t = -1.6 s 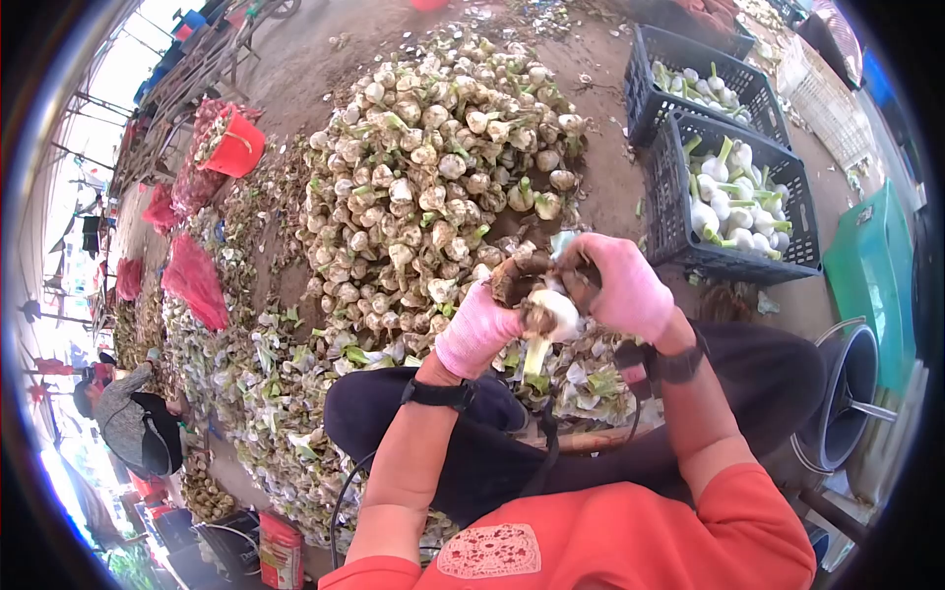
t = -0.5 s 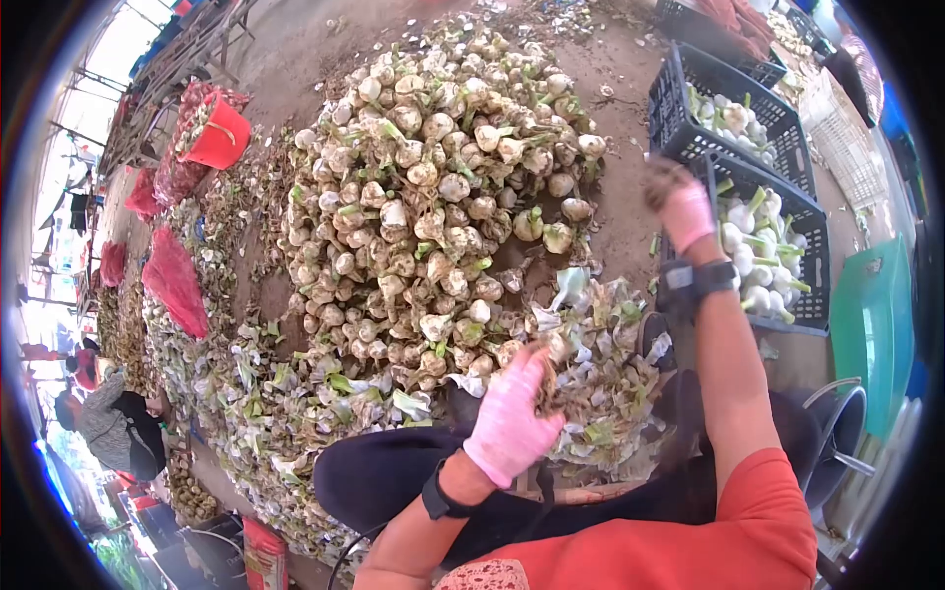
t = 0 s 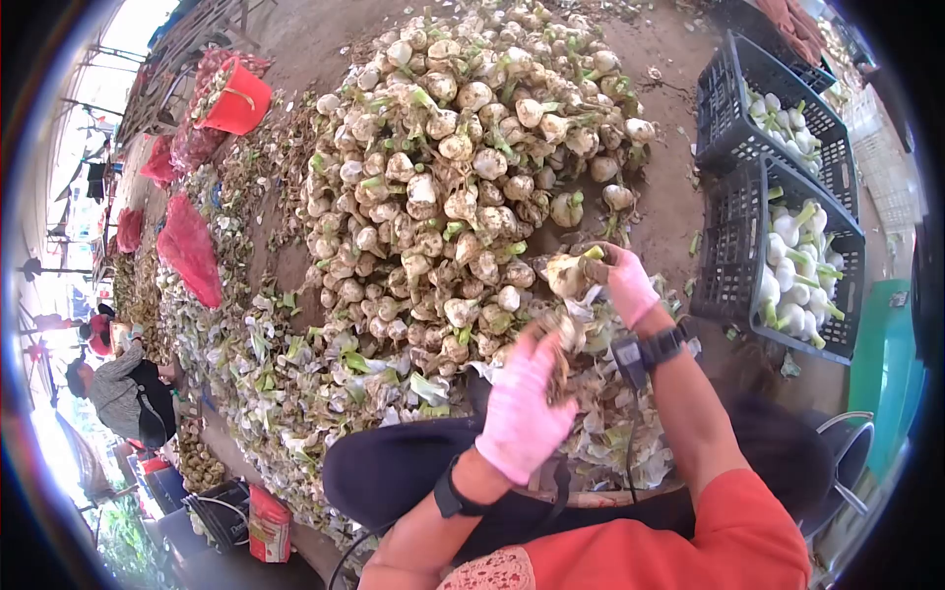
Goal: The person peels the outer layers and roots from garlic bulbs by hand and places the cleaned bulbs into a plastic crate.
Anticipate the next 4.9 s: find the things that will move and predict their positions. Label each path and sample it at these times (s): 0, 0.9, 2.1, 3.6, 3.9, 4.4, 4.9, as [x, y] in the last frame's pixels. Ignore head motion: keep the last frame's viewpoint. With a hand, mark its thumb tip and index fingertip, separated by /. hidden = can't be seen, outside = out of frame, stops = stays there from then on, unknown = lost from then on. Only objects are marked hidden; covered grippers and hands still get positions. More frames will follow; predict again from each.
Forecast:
round garlic bulb with short green stalk: [569, 274] [572, 399] [616, 395] [584, 387] [589, 421] [561, 403] [785, 283]
left hand: [570, 396]/[560, 326] [602, 426]/[584, 354] [627, 473]/[639, 392] [586, 393]/[580, 350] [557, 391]/[563, 342] [524, 350]/[552, 320] [576, 382]/[568, 330]
right hand: [585, 262]/[580, 253] [617, 378]/[600, 338] [649, 330]/[646, 310] [625, 382]/[621, 361] [615, 384]/[607, 378] [610, 411]/[618, 349] [757, 302]/[752, 269]

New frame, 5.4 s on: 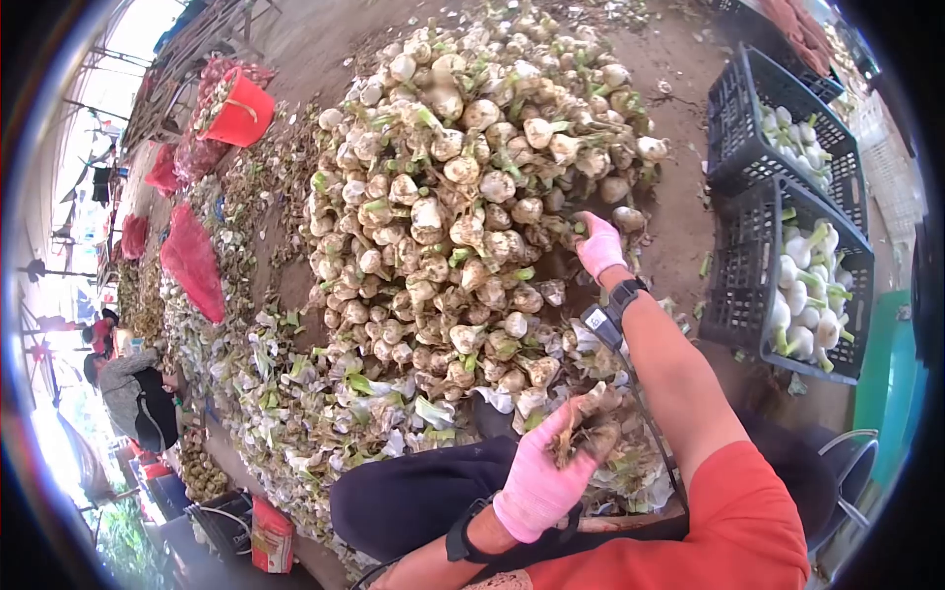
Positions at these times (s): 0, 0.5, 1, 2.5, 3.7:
large garlic bulb with green stalk: [576, 232] [601, 412] [615, 503] [623, 483] [600, 493]
left hand: [607, 440]/[606, 402] [596, 408]/[568, 345] [609, 434]/[598, 394] [576, 432]/[584, 384] [564, 436]/[558, 379]
right hand: [576, 238]/[578, 212] [634, 353]/[618, 318] [658, 431]/[650, 375] [629, 402]/[622, 375] [629, 418]/[622, 401]

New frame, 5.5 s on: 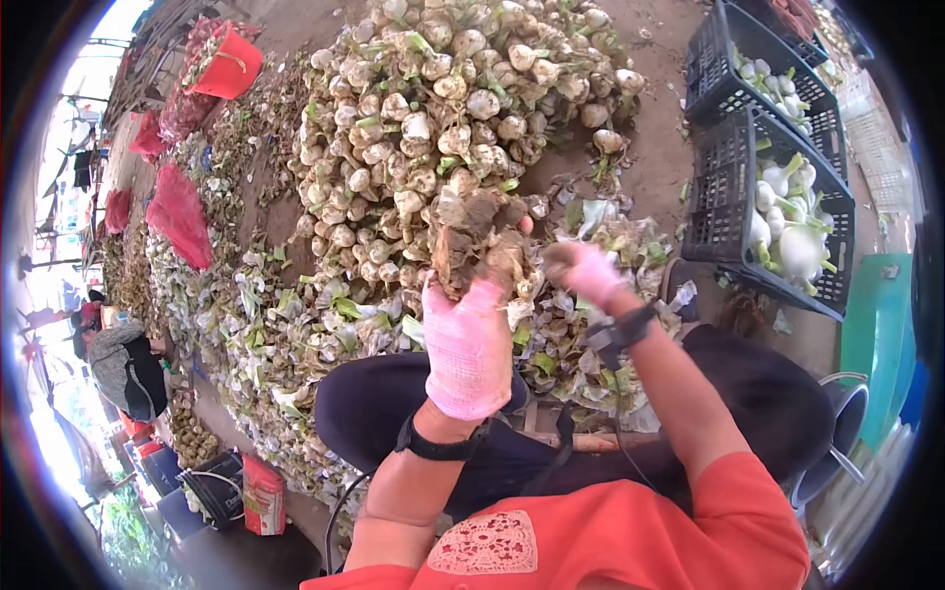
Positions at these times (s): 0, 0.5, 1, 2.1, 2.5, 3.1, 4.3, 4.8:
garlic bulb with long thick stalk: [557, 264] [551, 284] [597, 286] [588, 272] [657, 338] [629, 310] [709, 229] hidden
left hand: [494, 253]/[480, 209] [544, 294]/[519, 234] [589, 314]/[572, 251] [607, 313]/[596, 256] [651, 385]/[649, 303] [600, 314]/[617, 263] [579, 305]/[583, 280] [598, 397]/[618, 373]
right hand: [556, 266]/[551, 248] [565, 280]/[550, 256] [622, 264]/[605, 221] [655, 277]/[643, 248] [682, 268]/[675, 235] [663, 295]/[669, 268] [698, 269]/[706, 228] [584, 257]/[575, 246]

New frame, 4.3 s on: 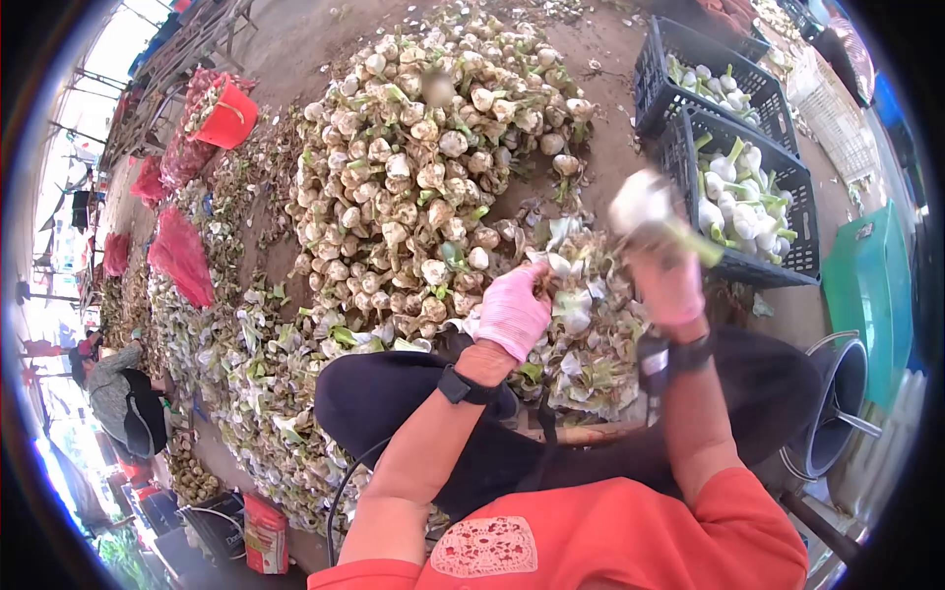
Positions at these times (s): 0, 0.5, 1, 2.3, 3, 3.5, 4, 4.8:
small garlic bulb with green stalk: hidden [547, 262] [539, 286] [539, 251] [531, 243] [564, 263] [548, 258] [559, 267]
white piece of garlic skin: hidden hidden hidden [522, 231] [501, 219] [550, 234] [538, 237] [520, 243]
left hand: [544, 293]/[545, 272] [572, 372]/[589, 349] [532, 309]/[531, 277] [541, 272]/[530, 233] [529, 247]/[527, 227] [555, 278]/[559, 246] [550, 255]/[552, 241] [564, 281]/[551, 244]
right hand: [642, 244]/[640, 205] [550, 263]/[542, 255] [536, 288]/[532, 269] [556, 236]/[545, 230] [559, 240]/[554, 237] [596, 251]/[588, 224] [582, 255]/[573, 240] [591, 270]/[584, 238]

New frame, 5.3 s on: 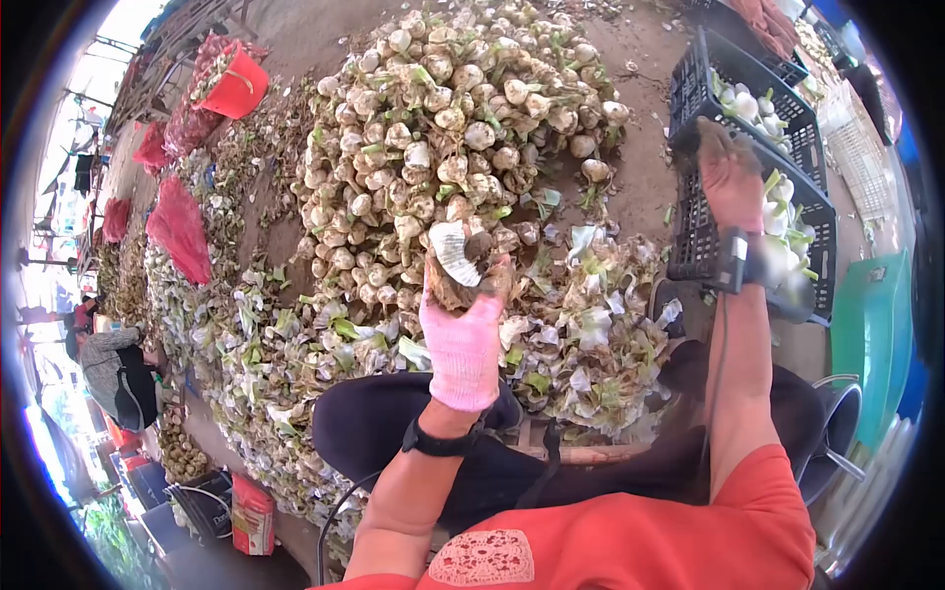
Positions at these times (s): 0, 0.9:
white piece of garlic skin: [453, 251] [515, 254]
left hand: [496, 274]/[474, 237] [541, 273]/[528, 235]
right hand: [701, 160]/[691, 136] [564, 287]/[568, 237]

